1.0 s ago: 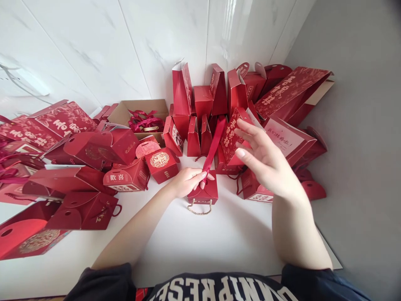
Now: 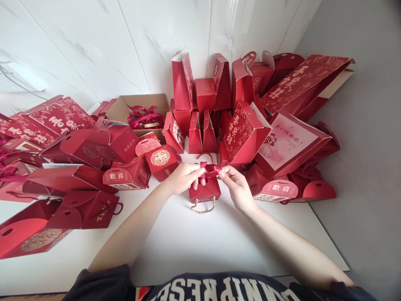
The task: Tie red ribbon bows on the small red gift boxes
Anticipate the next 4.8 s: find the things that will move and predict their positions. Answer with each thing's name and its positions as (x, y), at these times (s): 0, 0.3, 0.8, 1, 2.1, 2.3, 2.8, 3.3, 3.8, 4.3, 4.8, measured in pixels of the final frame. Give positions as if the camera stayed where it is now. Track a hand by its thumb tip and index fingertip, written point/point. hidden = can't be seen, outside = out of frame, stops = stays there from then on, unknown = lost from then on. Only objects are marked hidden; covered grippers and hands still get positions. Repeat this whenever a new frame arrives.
red satin ribbon: (210, 170) (209, 174) (206, 190) (207, 193) (199, 186) (200, 185) (201, 186) (201, 185) (202, 183) (203, 179) (204, 177)
left hand: (207, 168)/(203, 183) (208, 169)/(207, 179) (208, 178)/(210, 179) (208, 183)/(210, 180) (201, 179)/(202, 178) (200, 180)/(200, 180) (202, 181)/(199, 183) stops
right hand: (221, 171)/(220, 176) (216, 188)/(214, 190) (215, 226)/(211, 233) (217, 202)/(212, 203) (210, 180)/(207, 181) (213, 180)/(209, 179) (211, 182)/(207, 180) (211, 182)/(207, 182) (214, 175)/(208, 175) (226, 174)/(218, 175) (220, 172)/(223, 162)

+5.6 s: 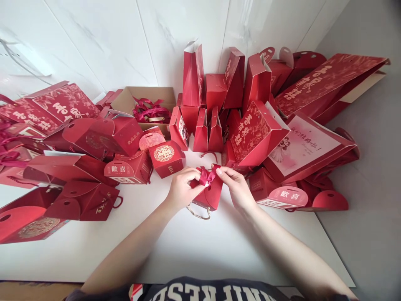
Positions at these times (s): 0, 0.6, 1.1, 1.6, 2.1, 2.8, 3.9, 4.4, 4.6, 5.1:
red satin ribbon: (207, 176) (207, 179) (205, 181) (205, 184) (202, 186) (197, 189) (205, 188) (208, 191) stops
left hand: (205, 183)/(205, 185) (203, 191)/(200, 189) (193, 191)/(192, 192) (191, 201)/(185, 200) (174, 185)/(181, 191) (192, 181)/(182, 193) (198, 187)/(193, 198) (202, 197)/(198, 202) (202, 198)/(198, 203) (200, 198)/(194, 203)
right hand: (217, 171)/(212, 171) (218, 170)/(219, 173) (223, 171)/(225, 175) (224, 171)/(227, 175) (231, 168)/(232, 172) (219, 188)/(212, 184) (222, 182)/(218, 183) (218, 186)/(230, 193) (218, 183)/(224, 188) (217, 177)/(223, 183)

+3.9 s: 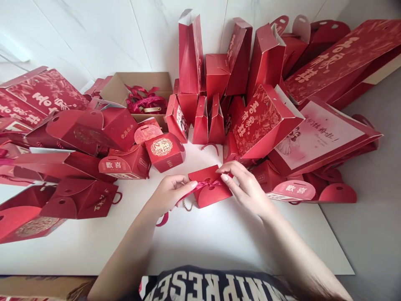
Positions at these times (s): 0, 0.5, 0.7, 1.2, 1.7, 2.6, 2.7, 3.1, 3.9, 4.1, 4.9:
small red gift box with beaded handle: (210, 186) (212, 189) (211, 188) (211, 188) (207, 189) (206, 191) (207, 191) (207, 192) (202, 181) (201, 183) (201, 185)
red satin ribbon: (206, 184) (209, 187) (208, 187) (208, 187) (204, 186) (205, 188) (205, 188) (204, 189) (200, 178) (199, 179) (203, 180)
left hand: (198, 183)/(193, 194) (202, 193)/(199, 198) (203, 194)/(198, 199) (200, 194)/(194, 200) (196, 194)/(188, 199) (195, 191)/(187, 198) (195, 192)/(187, 198) (193, 198)/(184, 202) (183, 182)/(177, 188) (179, 185)/(179, 194) (115, 160)/(166, 164)
right hand: (223, 178)/(219, 178) (220, 181)/(232, 189) (219, 178)/(226, 184) (219, 173)/(225, 178) (218, 173)/(224, 179) (217, 180)/(224, 188) (218, 178)/(224, 185) (218, 177)/(224, 184) (220, 168)/(227, 177) (220, 173)/(224, 184) (230, 174)/(227, 189)

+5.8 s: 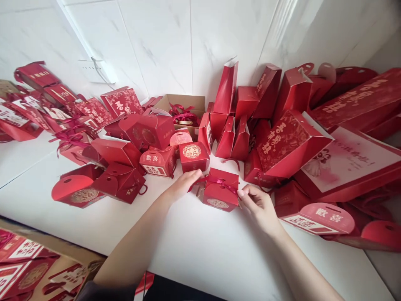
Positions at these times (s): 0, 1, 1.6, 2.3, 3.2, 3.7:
small red gift box with beaded handle: (221, 190) (223, 207) (226, 200) (226, 199) (226, 204) (229, 195)
red satin ribbon: (221, 183) (224, 198) (226, 195) (224, 193) (228, 199) (229, 191)
left hand: (201, 170)/(205, 181) (214, 191)/(200, 201) (216, 195)/(204, 205) (212, 194)/(200, 202) (224, 202)/(214, 216) (219, 192)/(213, 201)
right hand: (241, 191)/(246, 203) (239, 191)/(244, 199) (246, 190)/(249, 197) (246, 186)/(250, 195) (235, 194)/(240, 201) (245, 187)/(248, 194)

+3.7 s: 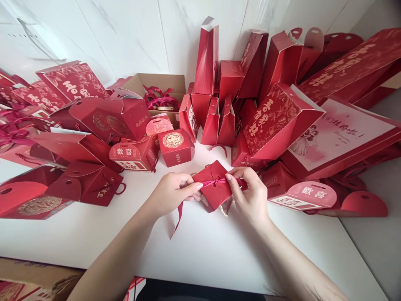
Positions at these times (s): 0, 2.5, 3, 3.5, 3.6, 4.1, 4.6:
left hand: (203, 184)/(197, 195) (205, 189)/(196, 193) (204, 187)/(195, 192) (201, 184)/(194, 190) (196, 180)/(188, 188) (195, 175)/(191, 192) (196, 178)/(187, 188)

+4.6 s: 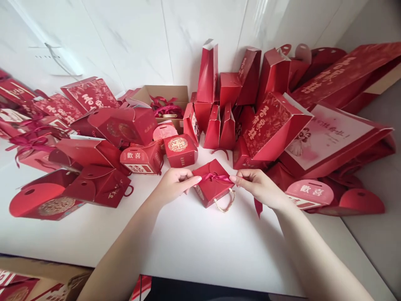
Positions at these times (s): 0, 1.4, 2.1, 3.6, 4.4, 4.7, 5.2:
small red gift box with beaded handle: (212, 183) (210, 194) (205, 180) (207, 198) (211, 181) (212, 176) (208, 181)
red satin ribbon: (213, 176) (219, 181) (220, 169) (216, 171) (211, 160) (211, 158) (215, 166)
left hand: (201, 178)/(193, 187) (208, 183)/(205, 187) (209, 164)/(208, 168) (211, 165)/(207, 169) (210, 161)/(207, 165) (211, 159)/(212, 162) (211, 162)/(207, 166)
right hand: (232, 177)/(241, 188) (230, 175)/(237, 185) (221, 155)/(224, 172) (228, 175)/(221, 180) (218, 162)/(214, 173) (217, 155)/(212, 166) (216, 163)/(211, 171)

